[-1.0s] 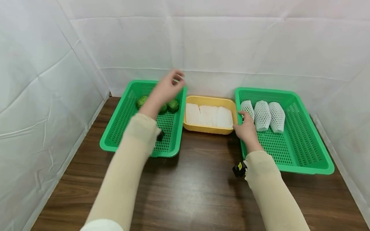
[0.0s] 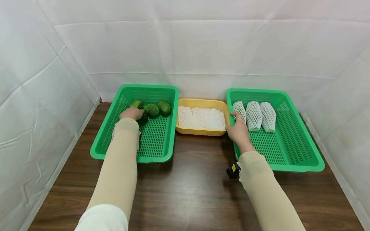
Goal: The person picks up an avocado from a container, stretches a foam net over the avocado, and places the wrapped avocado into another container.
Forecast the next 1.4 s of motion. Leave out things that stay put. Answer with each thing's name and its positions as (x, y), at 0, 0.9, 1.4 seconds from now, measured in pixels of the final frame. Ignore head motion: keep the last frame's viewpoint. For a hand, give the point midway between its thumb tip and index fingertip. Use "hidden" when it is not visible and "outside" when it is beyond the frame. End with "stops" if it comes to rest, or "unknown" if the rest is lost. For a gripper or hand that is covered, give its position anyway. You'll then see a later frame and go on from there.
green avocado: (143, 117) (142, 115) (152, 98)
left hand: (143, 112) (143, 116) (155, 99)

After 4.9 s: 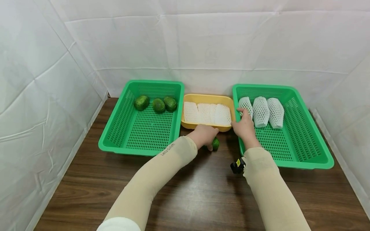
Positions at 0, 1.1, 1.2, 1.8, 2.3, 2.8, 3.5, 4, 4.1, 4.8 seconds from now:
white foam net: (224, 115) (224, 115) (224, 115) (221, 113) (219, 105) (218, 97) (212, 109) (213, 107) (215, 109) (206, 107)
left hand: (215, 141) (190, 100) (188, 100) (187, 100) (187, 101) (190, 102) (212, 106) (213, 107) (215, 109) (204, 107)
right hand: (236, 114) (228, 110) (221, 111) (216, 122) (220, 109) (228, 96) (221, 91) (216, 99) (213, 101) (222, 100)

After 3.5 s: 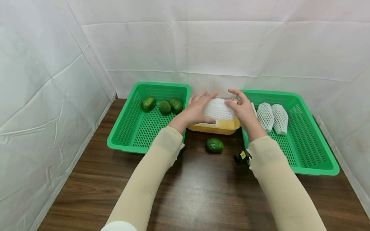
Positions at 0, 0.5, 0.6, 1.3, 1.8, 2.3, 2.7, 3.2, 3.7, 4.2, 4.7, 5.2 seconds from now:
green avocado: (214, 146) (214, 146) (214, 146) (214, 146) (214, 146) (214, 146) (214, 146) (214, 146) (211, 143) (211, 138) (230, 109) (231, 87)
white foam net: (220, 110) (221, 108) (223, 110) (214, 107) (211, 105) (210, 103) (212, 103) (203, 98) (207, 97) (207, 110) (209, 114) (210, 114)
left hand: (218, 108) (219, 110) (221, 111) (210, 109) (207, 102) (197, 100) (210, 102) (205, 102) (207, 105) (207, 113) (210, 118) (211, 119)
right hand: (228, 95) (222, 102) (219, 104) (228, 103) (215, 110) (224, 110) (218, 107) (215, 115) (208, 143) (208, 139) (228, 106) (238, 86)

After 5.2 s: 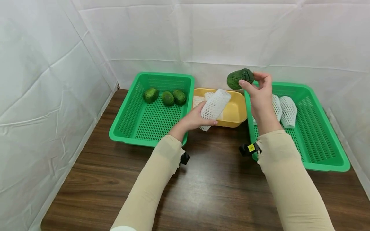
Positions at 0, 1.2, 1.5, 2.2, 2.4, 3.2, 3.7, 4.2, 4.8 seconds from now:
green avocado: (240, 79) (227, 87) (225, 92) (212, 103) (212, 104) (212, 109) (208, 110) (208, 109) (217, 105)
white foam net: (215, 107) (212, 106) (213, 105) (206, 107) (207, 108) (206, 113) (204, 113) (203, 110) (214, 104)
left hand: (216, 112) (217, 113) (216, 112) (214, 108) (211, 106) (213, 105) (212, 106) (209, 102) (206, 98)
right hand: (246, 78) (232, 86) (228, 88) (221, 94) (220, 95) (217, 100) (215, 104) (220, 98) (219, 103)

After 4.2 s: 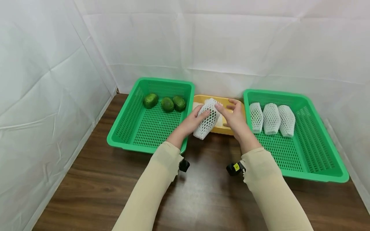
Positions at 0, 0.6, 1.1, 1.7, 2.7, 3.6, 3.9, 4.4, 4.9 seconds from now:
green avocado: (209, 116) (218, 112) (274, 98) (261, 133) (259, 137) (262, 136) stops
white foam net: (207, 119) (219, 112) (280, 94) (267, 133) (262, 136) (272, 137) stops
right hand: (221, 105) (219, 110) (269, 94) (259, 128) (260, 133) (257, 105) (244, 116) (245, 122) unknown

